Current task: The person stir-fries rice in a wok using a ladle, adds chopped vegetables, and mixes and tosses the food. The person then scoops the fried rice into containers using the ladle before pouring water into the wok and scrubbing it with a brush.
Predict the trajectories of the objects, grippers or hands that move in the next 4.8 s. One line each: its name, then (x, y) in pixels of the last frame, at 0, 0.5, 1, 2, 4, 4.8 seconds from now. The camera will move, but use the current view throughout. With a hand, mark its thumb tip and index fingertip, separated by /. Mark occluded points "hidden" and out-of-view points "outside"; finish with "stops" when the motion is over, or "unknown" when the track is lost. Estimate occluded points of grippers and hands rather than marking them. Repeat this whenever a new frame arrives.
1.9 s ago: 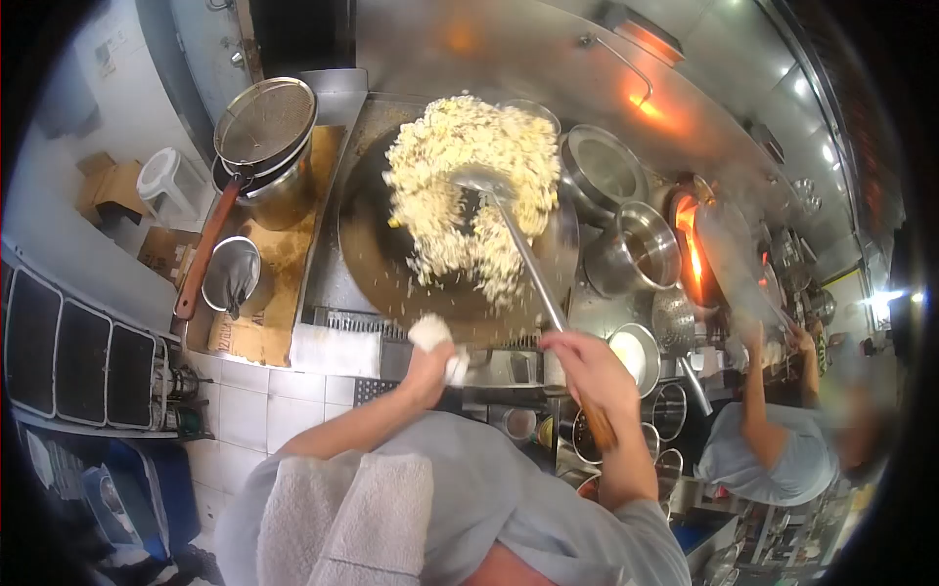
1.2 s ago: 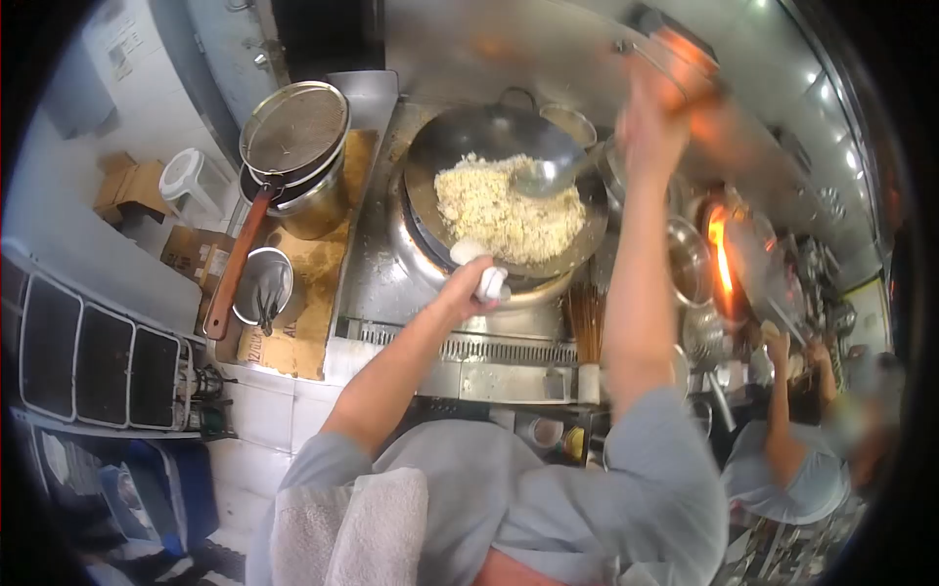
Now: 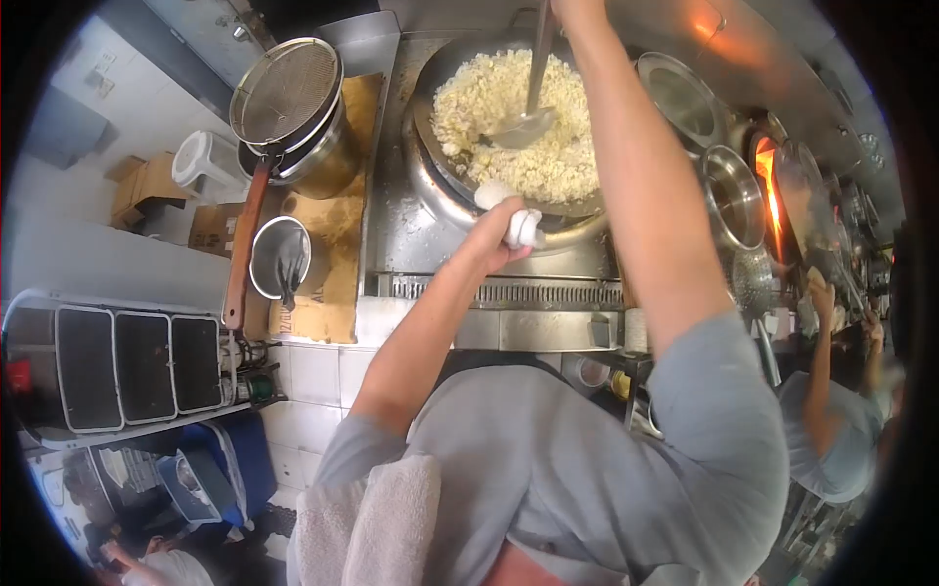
large black wok: (511, 125) (523, 122) (530, 124) (533, 123) (524, 128) (516, 162)
long steel ladle with wooden handle: (538, 66) (563, 64) (570, 82) (627, 58) (667, 137) (706, 111)
white folded cloth: (509, 212) (510, 211) (509, 214) (508, 213) (509, 225) (500, 305)
left hand: (524, 205)/(531, 211) (523, 207)/(531, 214) (524, 203)/(532, 210) (520, 204)/(528, 213) (519, 243)/(520, 234) (514, 289)/(514, 270)
right hand: outside outside outside outside (713, 65)/(724, 89) (762, 63)/(768, 85)

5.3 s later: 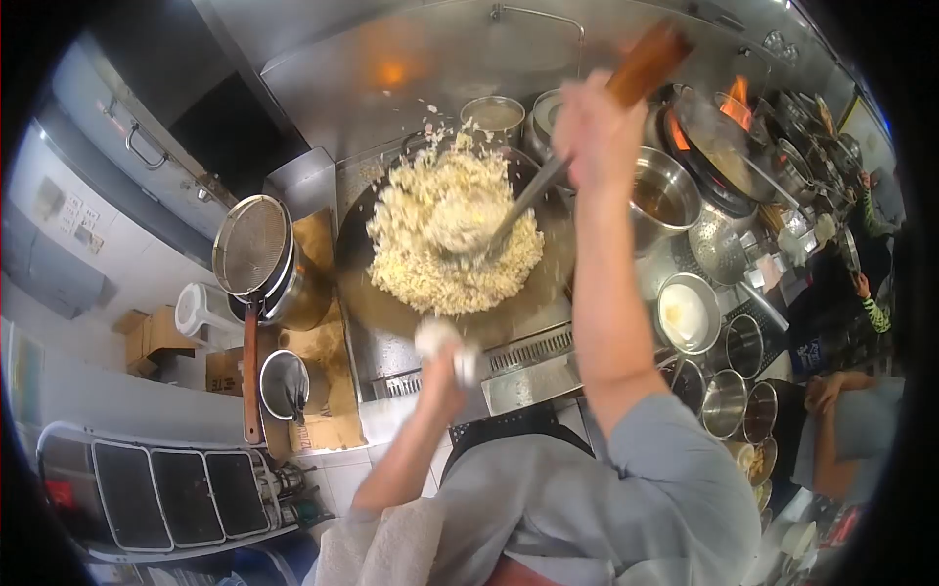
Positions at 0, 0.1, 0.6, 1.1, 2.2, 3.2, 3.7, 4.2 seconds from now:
large black wok: (455, 242) (447, 217) (454, 211) (454, 211) (467, 209) (451, 230) (437, 232) (413, 219)
long steel ladle with wooden handle: (543, 179) (529, 190) (533, 311) (497, 237) (503, 226) (554, 314) (577, 244) (524, 261)
white folded cloth: (448, 349) (457, 304) (444, 324) (422, 393) (439, 301) (451, 329) (443, 307) (447, 367)
left hand: (463, 340)/(459, 324) (468, 315)/(463, 303) (449, 316)/(460, 318) (434, 396)/(434, 373) (438, 286)/(448, 289) (458, 316)/(465, 313) (459, 308)/(459, 301) (449, 350)/(465, 352)
right hand: (563, 85)/(578, 102) (553, 113)/(563, 130) (567, 327)/(545, 318) (551, 301)/(537, 259) (567, 288)/(539, 246) (622, 384)/(609, 390) (625, 370)/(611, 374) (554, 294)/(542, 293)

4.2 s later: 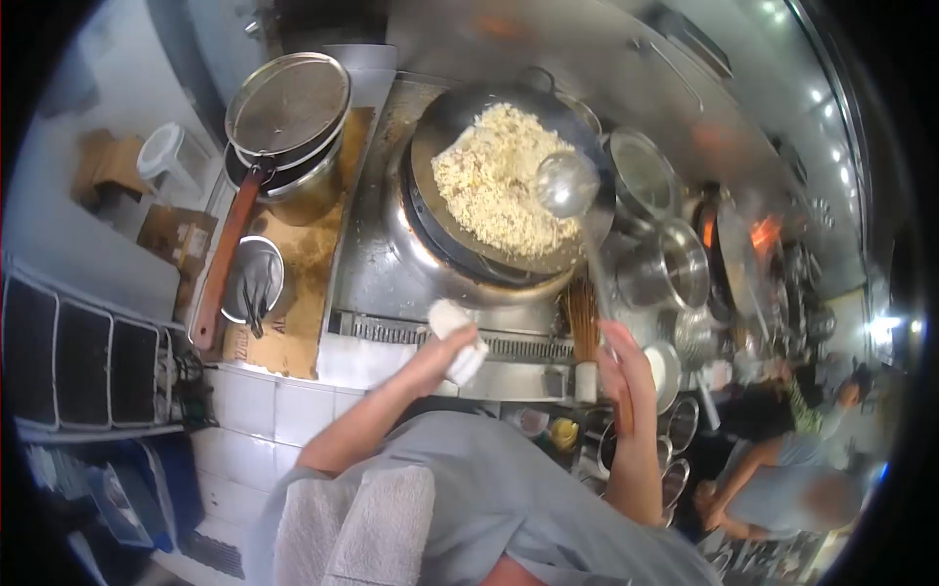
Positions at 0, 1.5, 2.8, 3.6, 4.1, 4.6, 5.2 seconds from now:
large black wok: (511, 179) (542, 178) (558, 217) (539, 210) hidden hidden (531, 201)
long steel ladle with wooden handle: (597, 278) (540, 254) (594, 335) (566, 284) hidden hidden (575, 318)
white folded cloth: (458, 337) (484, 265) (507, 300) (489, 271) hidden hidden (505, 275)
steel bowl for chopped greens: hidden hidden hidden hidden outside outside (711, 381)
left hand: (472, 323)/(479, 329) (498, 257)/(504, 265) (514, 303)/(517, 302) (496, 254)/(501, 257) (615, 423)/(608, 426) (618, 455)/(611, 455) (512, 258)/(522, 274)
right hand: (610, 321)/(597, 314) (578, 298)/(563, 297) (638, 426)/(621, 422) (594, 380)/(587, 375) outside outside (726, 436)/(740, 412)

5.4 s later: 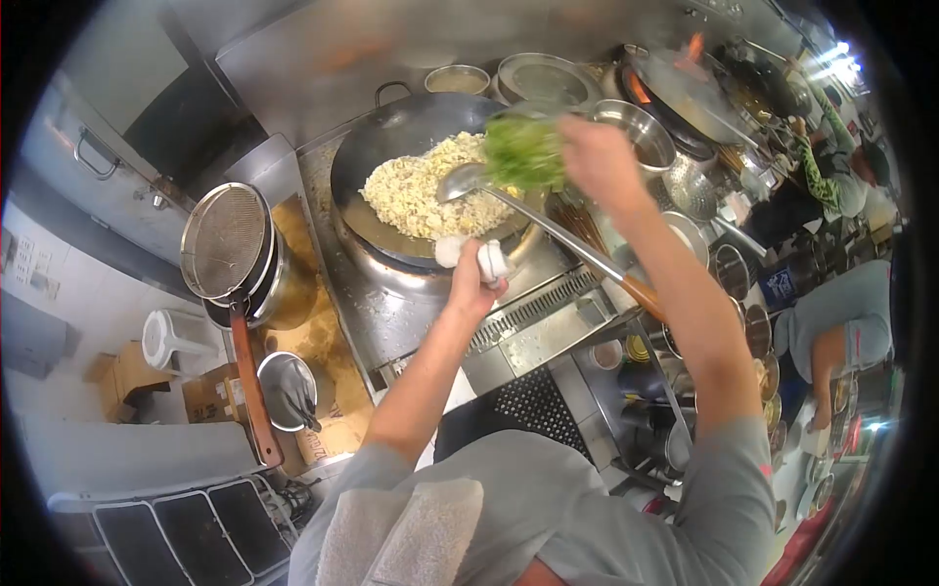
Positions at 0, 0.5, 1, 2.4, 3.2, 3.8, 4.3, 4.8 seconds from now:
large black wok: (430, 179) (450, 181) hidden (458, 172) (489, 172) (492, 176) (449, 170) (456, 182)
long steel ladle with wooden handle: (555, 230) (555, 230) (555, 230) (555, 230) (555, 230) (555, 230) (563, 227) (588, 227)
white folded cloth: (474, 256) (457, 263) hidden (467, 257) (473, 258) (463, 257) (466, 255) (480, 285)
steel bowl for chopped greens: (528, 146) (562, 115) outside hidden hidden hidden hidden hidden
squeeze bottle of amber oil: (746, 375) (746, 375) (746, 375) (782, 219) (771, 290) (781, 369) (770, 369) (757, 368)
left hand: (478, 241)/(490, 245) (452, 243)/(473, 253) (606, 297)/(606, 311) (465, 241)/(478, 246) (467, 236)/(485, 245) (468, 236)/(475, 243) (469, 243)/(477, 242) (484, 259)/(488, 255)
right hand: (580, 145)/(574, 137) (543, 138)/(535, 126) outside (771, 233)/(789, 187) (756, 301)/(782, 258) (773, 350)/(792, 338) (610, 269)/(599, 232) (640, 256)/(609, 233)

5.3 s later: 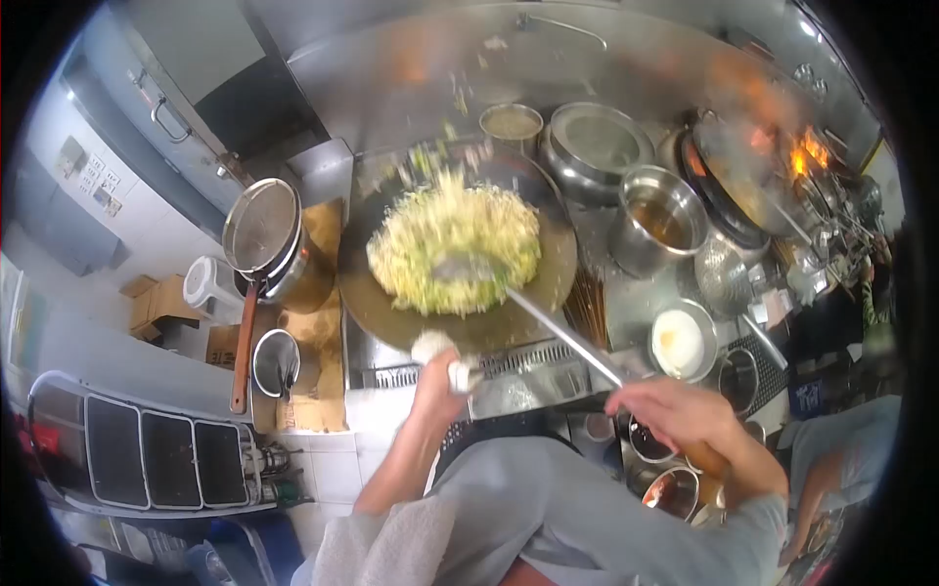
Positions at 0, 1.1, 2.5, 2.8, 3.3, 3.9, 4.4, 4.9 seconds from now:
large black wok: (456, 246) (434, 227) (440, 214) (442, 212) (458, 265) (447, 259) (447, 223) (442, 269)
long steel ladle with wooden handle: (575, 343) (559, 275) (476, 115) (475, 168) (506, 137) (482, 137) (503, 190) (495, 135)
white folded cloth: (448, 360) (441, 297) (440, 296) (449, 293) (465, 395) (441, 381) (443, 307) (438, 399)
left hand: (454, 334)/(459, 327) (450, 286)/(456, 287) (450, 289)/(455, 290) (458, 290)/(464, 289) (474, 364)/(470, 347) (456, 350)/(459, 342) (452, 317)/(456, 313) (452, 369)/(452, 356)
right hand: (621, 390)/(606, 397) (592, 345)/(573, 323) (467, 15)/(479, 24) (451, 51)/(454, 64) (504, 42)/(520, 57) (479, 42)/(496, 69) (501, 101)/(511, 116) (503, 36)/(510, 54)

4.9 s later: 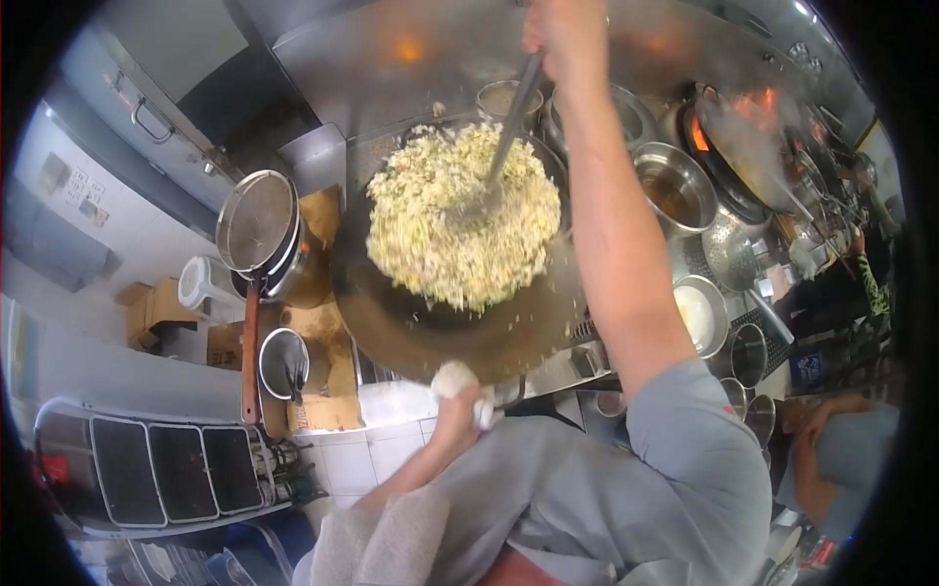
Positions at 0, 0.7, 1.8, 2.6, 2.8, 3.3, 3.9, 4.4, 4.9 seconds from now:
large black wok: (459, 256) (467, 271) (458, 261) (435, 202) (433, 207) (427, 205) (435, 199) (446, 193) (445, 198)
long steel ladle with wooden handle: (516, 114) (531, 115) (502, 95) (454, 100) (428, 120) (389, 167) (426, 171) (461, 120) (477, 158)
white folded cloth: (464, 393) (469, 406) (469, 380) (445, 280) stops
left hand: (476, 360)/(474, 346) (474, 373)/(474, 364) (477, 353)/(475, 339) (458, 273)/(463, 275) stops
right hand: (531, 10)/(538, 29) outside/(558, 17) outside (446, 7)/(468, 13) (411, 23)/(426, 26) (368, 68)/(376, 82) (441, 108)/(457, 126) (467, 16)/(474, 25) (471, 78)/(483, 98)

